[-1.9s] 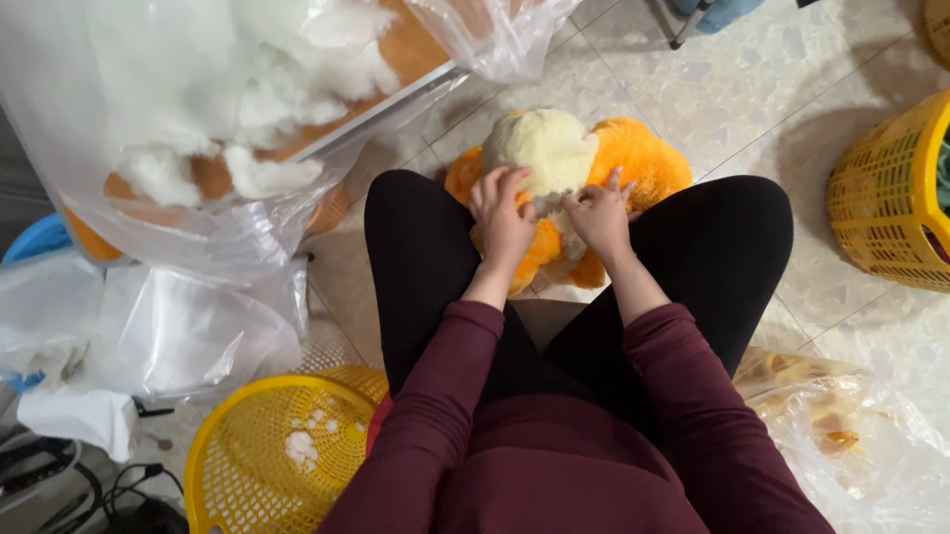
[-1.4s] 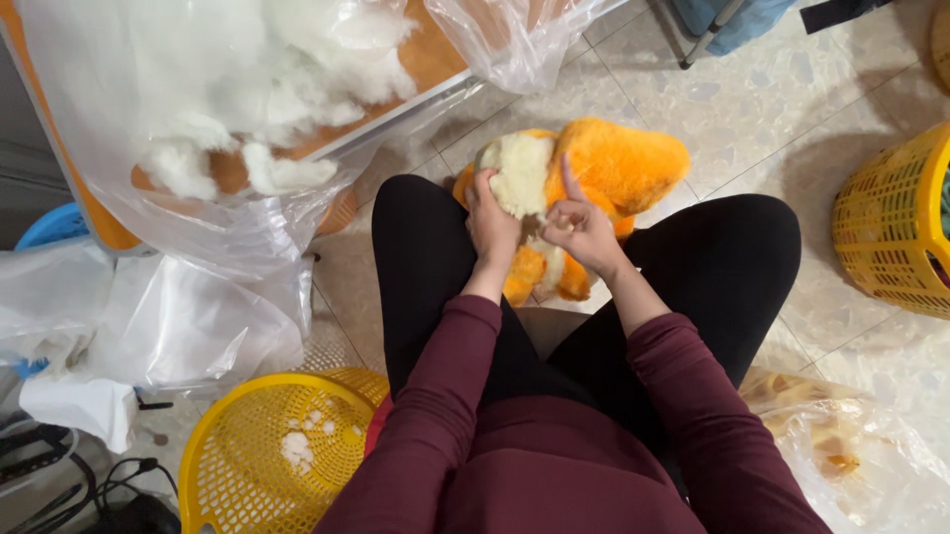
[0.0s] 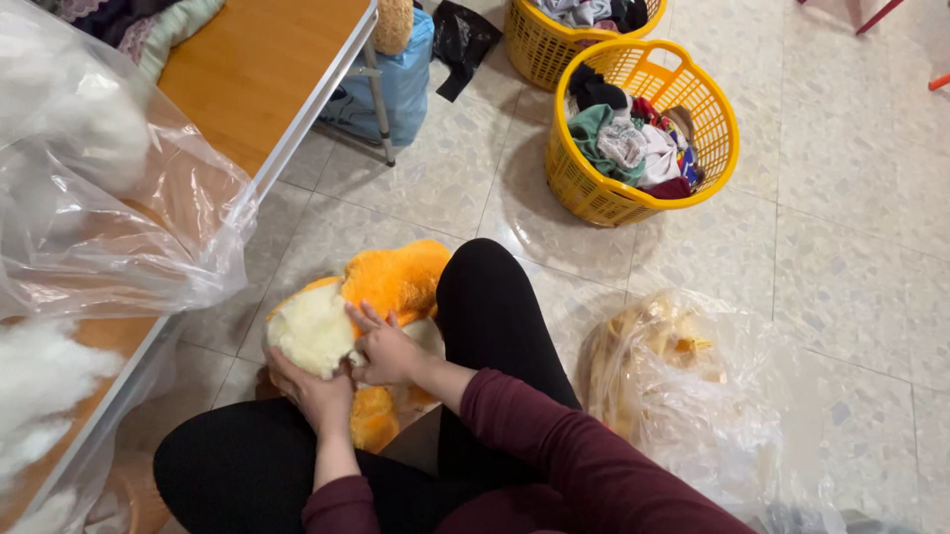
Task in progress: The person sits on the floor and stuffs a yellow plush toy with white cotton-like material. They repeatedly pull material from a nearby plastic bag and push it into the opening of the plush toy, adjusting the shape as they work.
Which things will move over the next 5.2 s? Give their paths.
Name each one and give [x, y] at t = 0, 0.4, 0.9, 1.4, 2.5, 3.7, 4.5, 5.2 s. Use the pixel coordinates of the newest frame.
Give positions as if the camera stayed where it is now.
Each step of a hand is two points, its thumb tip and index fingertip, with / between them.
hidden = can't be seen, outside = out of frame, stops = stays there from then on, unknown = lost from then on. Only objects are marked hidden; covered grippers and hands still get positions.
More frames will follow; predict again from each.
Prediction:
orange and cream plush toy: [353, 326] [354, 329] [352, 326] [356, 322] [362, 331] [354, 345] [374, 316] [376, 317]
small white stuffing clump: [65, 365] [65, 365] [65, 365] [65, 365] [95, 365] [364, 357] hidden hidden
left hand: [345, 354]/[267, 342] [332, 360]/[261, 359] [322, 363]/[306, 360] [327, 352]/[314, 346] [149, 383]/[119, 383] [358, 379]/[348, 362] [351, 338]/[304, 296] [354, 342]/[324, 302]
right hand: [356, 374]/[367, 362] [349, 372]/[364, 361] [352, 353]/[367, 339] [357, 341]/[371, 330] [355, 347]/[374, 341] [364, 347]/[377, 336] [363, 361]/[373, 348] [366, 354]/[376, 345]

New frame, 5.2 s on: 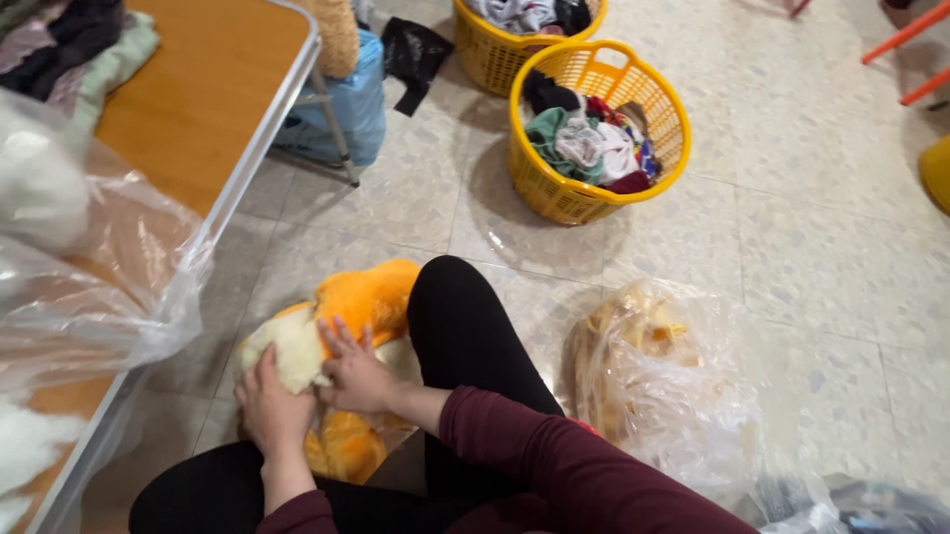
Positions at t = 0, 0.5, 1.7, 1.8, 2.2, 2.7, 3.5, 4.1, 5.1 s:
orange and cream plush toy: [330, 353] [319, 360] stops
large white stuffing clump: [33, 439] [33, 439] outside outside [61, 391] [39, 389] [167, 408] [339, 361] [335, 367]
left hand: [308, 382]/[271, 344] [274, 378]/[261, 356] [79, 453]/[15, 439] [82, 438]/[14, 435] [125, 418]/[102, 422] [72, 426]/outside [145, 474]/[80, 490] [304, 389]/[306, 367] [314, 396]/[244, 351]
right hand: [321, 394]/[332, 383] [326, 408]/[331, 394] [306, 366]/[324, 358] [308, 365]/[325, 357] [312, 365]/[328, 356] [312, 366]/[330, 356] [311, 362]/[330, 354] [339, 348]/[340, 345] [326, 384]/[335, 370]

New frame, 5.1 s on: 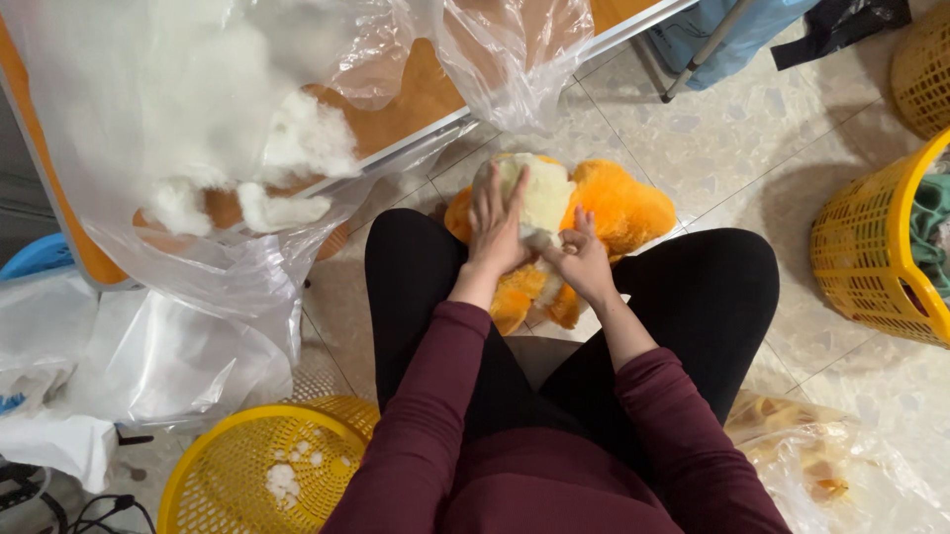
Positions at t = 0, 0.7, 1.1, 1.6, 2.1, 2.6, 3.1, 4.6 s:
left hand: [527, 250]/[521, 174] [539, 240]/[521, 170] [498, 192]/[502, 171] [526, 236]/[511, 159] [491, 196]/[492, 174] [530, 228]/[526, 168] [515, 229]/[515, 176] [492, 213]/[474, 161]
right hand: [545, 249]/[555, 246] [555, 239]/[563, 241] [538, 267]/[538, 259] [553, 239]/[564, 241] [542, 263]/[545, 259] [545, 246]/[552, 237] [537, 245]/[554, 240] [537, 270]/[545, 264]

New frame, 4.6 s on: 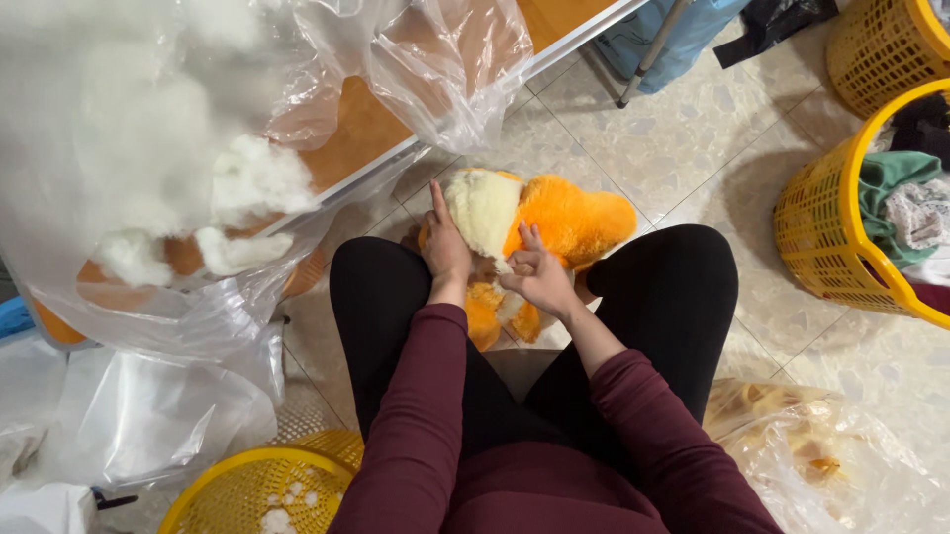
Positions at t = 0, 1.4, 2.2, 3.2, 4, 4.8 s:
orange and cream plush toy: [512, 240] [519, 221] [520, 225] [520, 224] [521, 222] [524, 216]
left hand: [455, 228]/[430, 179] [479, 242]/[451, 192] [495, 241]/[442, 191] [499, 242]/[458, 184] [503, 247]/[467, 180] [485, 235]/[447, 208]
right hand: [504, 281]/[512, 274] [536, 233]/[542, 239] [537, 234]/[540, 239] [534, 236]/[540, 243] [525, 242]/[538, 245] [531, 227]/[546, 225]

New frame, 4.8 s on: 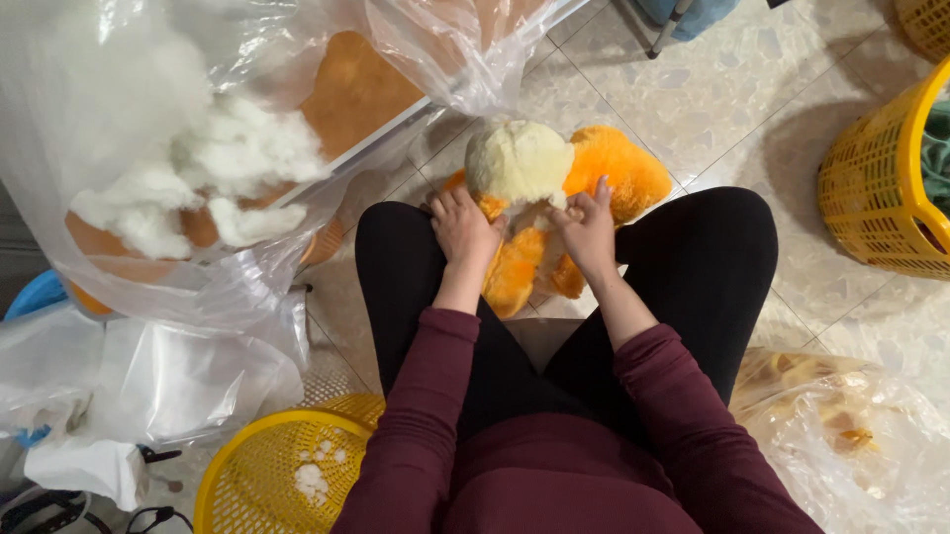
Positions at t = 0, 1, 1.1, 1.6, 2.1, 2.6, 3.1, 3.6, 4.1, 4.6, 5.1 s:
fluffy white stuffing wad: [261, 145] [261, 145] [261, 145] [261, 145] [261, 145] [261, 145] [261, 145] [299, 128] [309, 118] [382, 121] [533, 213]
left hand: [503, 219]/[465, 192] [509, 217]/[500, 223] [509, 212]/[500, 220] [504, 215]/[497, 213] [512, 220]/[492, 191] [515, 221]/[485, 160] [375, 158]/[319, 135] [387, 140]/[354, 122] [351, 122]/[289, 106] [405, 160]/[396, 140] [525, 216]/[518, 196]
right hand: [551, 212]/[566, 210] [581, 195]/[586, 197] [584, 189]/[585, 192] [573, 194]/[573, 202] [567, 204]/[570, 215] [545, 230]/[545, 228] [545, 222]/[549, 224] [549, 223]/[551, 228] [552, 220]/[553, 225] [560, 214]/[561, 217] [559, 218]/[563, 226]

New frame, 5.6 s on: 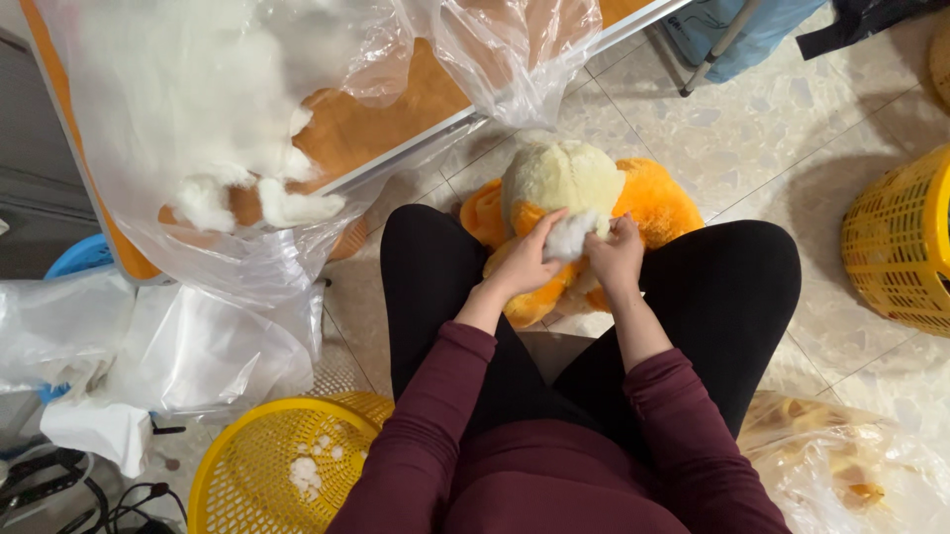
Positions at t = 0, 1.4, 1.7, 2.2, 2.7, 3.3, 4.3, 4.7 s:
elongated white stuffing strip: [294, 206] [294, 206] [294, 206] [294, 206] [294, 206] [294, 206] [356, 172] [380, 158]
left hand: [554, 259]/[565, 210] [541, 250]/[512, 202] [548, 248]/[513, 190] [538, 248]/[521, 239] [536, 254]/[488, 204] [544, 254]/[496, 190] [332, 176]/[298, 174] [391, 153]/[336, 140]
right hand: [591, 234]/[598, 228] [576, 246]/[582, 244] [581, 240]/[589, 240] [567, 252]/[589, 228] [569, 244]/[580, 242] [573, 241]/[589, 231] [560, 246]/[574, 243] [560, 247]/[575, 246]

